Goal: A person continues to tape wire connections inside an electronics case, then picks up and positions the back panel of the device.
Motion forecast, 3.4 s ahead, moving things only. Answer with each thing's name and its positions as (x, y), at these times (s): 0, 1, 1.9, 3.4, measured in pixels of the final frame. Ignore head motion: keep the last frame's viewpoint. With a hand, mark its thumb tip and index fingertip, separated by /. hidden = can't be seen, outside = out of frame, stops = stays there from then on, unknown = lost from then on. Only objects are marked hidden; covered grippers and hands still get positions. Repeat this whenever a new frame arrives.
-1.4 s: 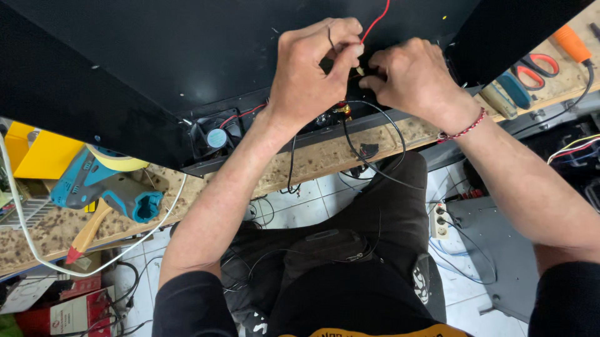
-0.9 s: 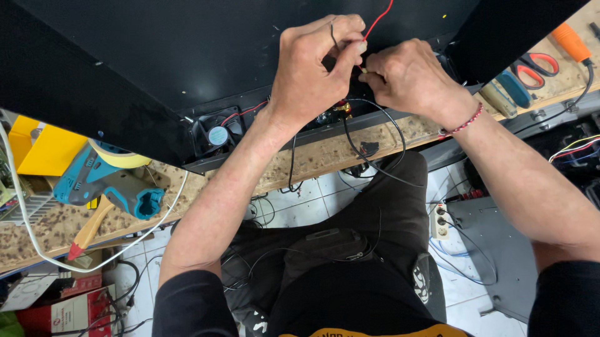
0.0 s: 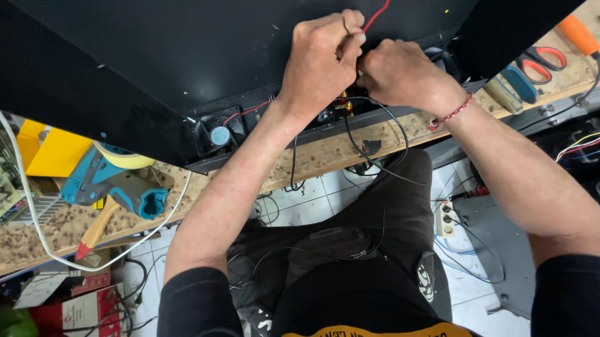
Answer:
red wire with taped joint: (371, 22) (354, 48) (391, 122) (391, 122)
bunch of black cables: (362, 154) (362, 154) (333, 168) (370, 155)
left hand: (354, 33)/(354, 43) (267, 102)/(271, 75) (333, 230)/(334, 204) (150, 207)/(144, 187)
right hand: (368, 78)/(379, 81) (360, 19)/(362, 34) (346, 221)/(336, 196) (486, 72)/(535, 73)

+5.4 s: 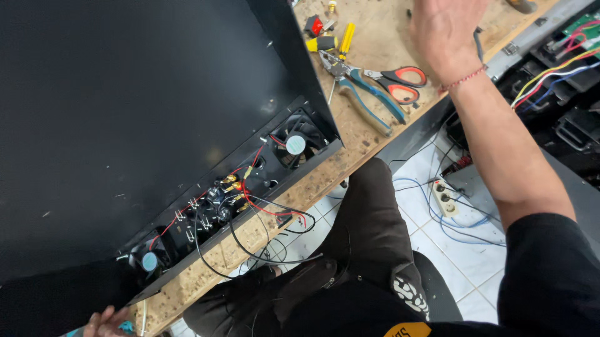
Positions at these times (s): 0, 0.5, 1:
stubby yellow and black screwdriver: (321, 44) (353, 2) (347, 14)
right hand: (421, 9)/(426, 7) (357, 5)/(376, 13) (352, 25)/(356, 29)

